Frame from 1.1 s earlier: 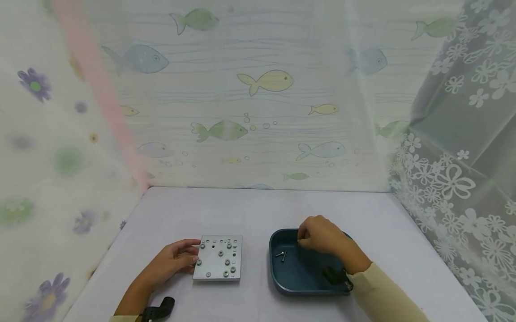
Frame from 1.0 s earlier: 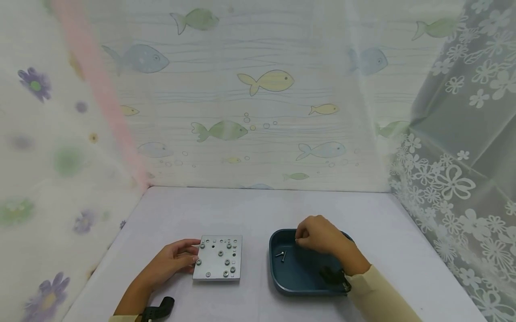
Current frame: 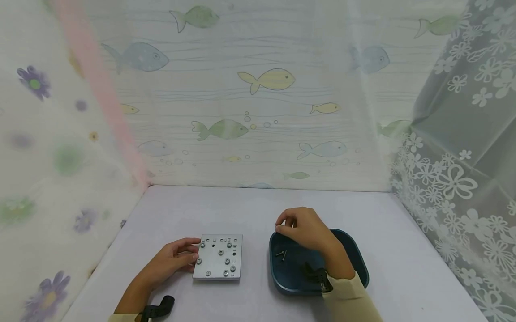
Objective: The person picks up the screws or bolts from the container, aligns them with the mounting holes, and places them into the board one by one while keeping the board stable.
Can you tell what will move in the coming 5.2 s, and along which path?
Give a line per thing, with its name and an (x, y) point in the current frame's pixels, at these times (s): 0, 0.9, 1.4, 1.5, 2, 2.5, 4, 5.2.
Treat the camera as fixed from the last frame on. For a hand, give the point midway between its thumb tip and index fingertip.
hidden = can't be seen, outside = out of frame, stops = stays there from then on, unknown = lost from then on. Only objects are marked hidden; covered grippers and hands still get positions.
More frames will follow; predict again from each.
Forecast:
short silver screw: (276, 231) (255, 236) (243, 243) (240, 244) (233, 251) stops
right hand: (274, 227) (253, 233) (241, 242) (239, 243) (231, 248) (231, 251) stops

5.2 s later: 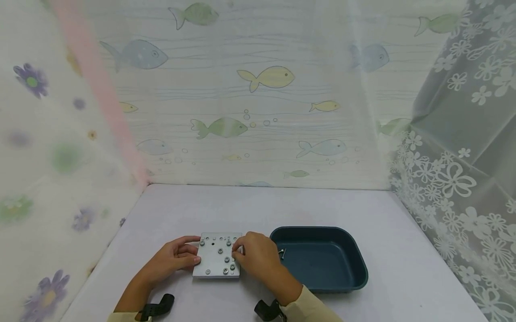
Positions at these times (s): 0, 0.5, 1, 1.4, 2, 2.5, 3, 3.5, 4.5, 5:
small silver screw: hidden hidden hidden (280, 252) (280, 252) (279, 251) (280, 252) (280, 243) (260, 217) (249, 218)
right hand: (231, 253) (232, 245) (247, 241) (265, 236) (278, 247) (280, 251) (281, 251) (281, 242) (261, 216) (249, 216)

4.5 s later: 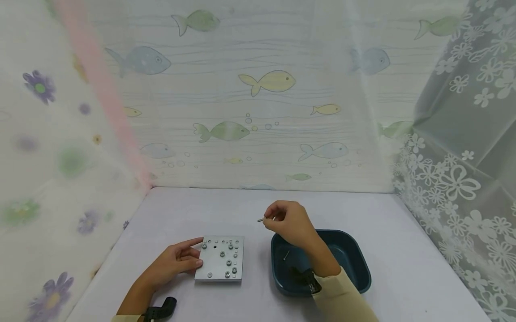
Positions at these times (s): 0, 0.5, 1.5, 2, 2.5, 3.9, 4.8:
small silver screw: (261, 220) (251, 221) (236, 243) (237, 246) (237, 249) stops
right hand: (263, 219) (251, 219) (233, 238) (235, 242) (235, 246) (256, 236) (281, 257)

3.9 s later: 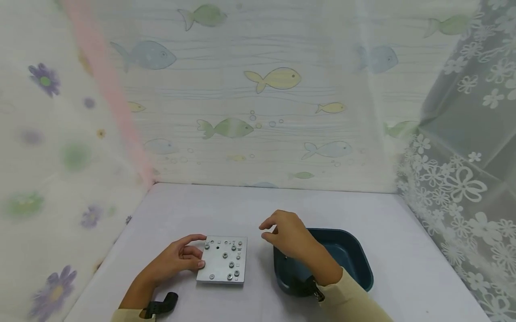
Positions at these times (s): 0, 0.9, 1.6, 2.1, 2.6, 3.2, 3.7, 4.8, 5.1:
right hand: (258, 233) (283, 255) (287, 259) (282, 260) (282, 259) (279, 263) (281, 260) (281, 248) (275, 242)

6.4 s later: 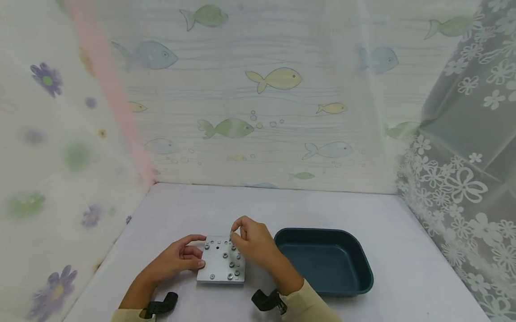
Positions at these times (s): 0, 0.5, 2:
thin silver screw: (231, 241) (219, 248) hidden
right hand: (229, 232) (218, 240) (216, 247)

